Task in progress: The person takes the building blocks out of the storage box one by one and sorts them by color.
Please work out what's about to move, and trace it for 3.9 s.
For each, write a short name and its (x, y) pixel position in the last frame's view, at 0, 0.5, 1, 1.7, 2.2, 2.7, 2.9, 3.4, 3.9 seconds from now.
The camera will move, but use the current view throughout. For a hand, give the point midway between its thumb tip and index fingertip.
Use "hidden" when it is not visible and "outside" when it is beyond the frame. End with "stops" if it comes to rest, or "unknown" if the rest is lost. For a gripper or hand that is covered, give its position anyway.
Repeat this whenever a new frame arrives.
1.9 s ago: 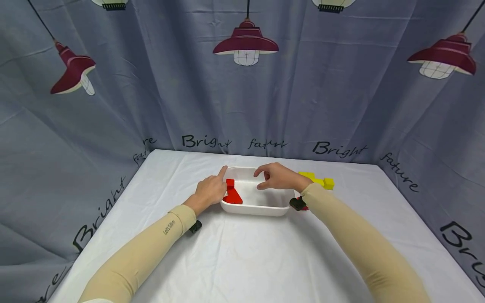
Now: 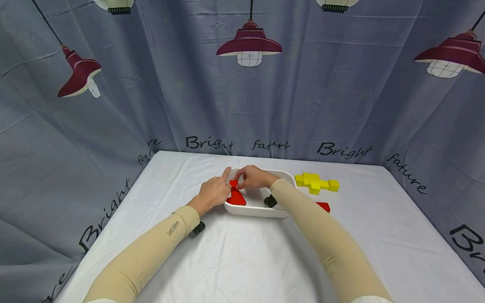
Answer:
red cube block: (234, 184) (239, 183) (253, 182) (277, 180) (299, 183) (317, 189) (324, 192) (335, 200) (337, 205)
right hand: (242, 186) (248, 184) (261, 181) (285, 180) (309, 182) (327, 189) (333, 192) (344, 199) (345, 205)

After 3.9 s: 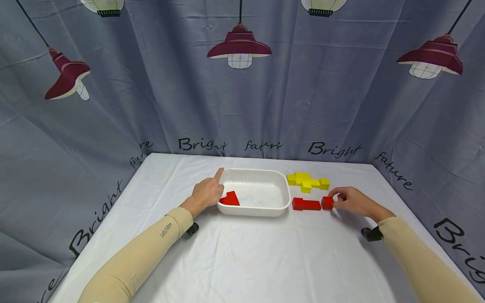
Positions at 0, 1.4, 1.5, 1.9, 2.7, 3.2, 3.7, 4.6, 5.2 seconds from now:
right hand: (335, 202) (298, 187) (293, 186) (275, 184) (248, 191) (239, 197) (237, 198) (240, 198) (244, 194)

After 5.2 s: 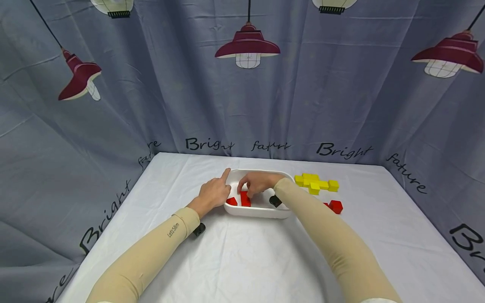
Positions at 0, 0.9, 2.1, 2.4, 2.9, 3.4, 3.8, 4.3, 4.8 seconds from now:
flat red rectangular block: (246, 199) (248, 198) (267, 189) (276, 187) (292, 187) (312, 190) (327, 193) (337, 197) (346, 200)
right hand: (251, 195) (259, 197) (279, 189) (288, 188) (304, 189) (324, 193) (338, 195) (349, 199) (358, 203)

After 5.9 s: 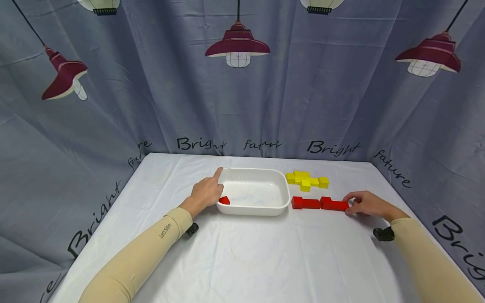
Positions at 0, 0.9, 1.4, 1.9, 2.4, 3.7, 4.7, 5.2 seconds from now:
right hand: (349, 208) (333, 193) (316, 189) (300, 188) (284, 188) (251, 192) (236, 201) (233, 202)

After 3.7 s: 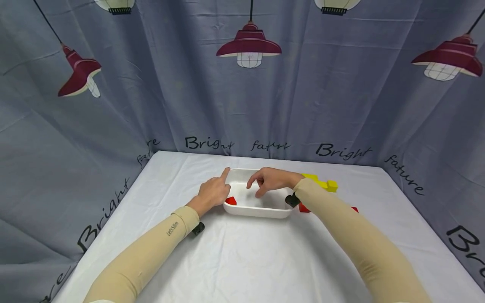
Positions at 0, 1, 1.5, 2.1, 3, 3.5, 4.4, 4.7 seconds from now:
red cube block: (231, 201) (231, 201) (232, 201) (240, 199) (266, 193) (283, 192) (316, 207) (323, 214)
right hand: (258, 193) (243, 202) (240, 203) (248, 199) (275, 193) (293, 194) (326, 207) (333, 214)

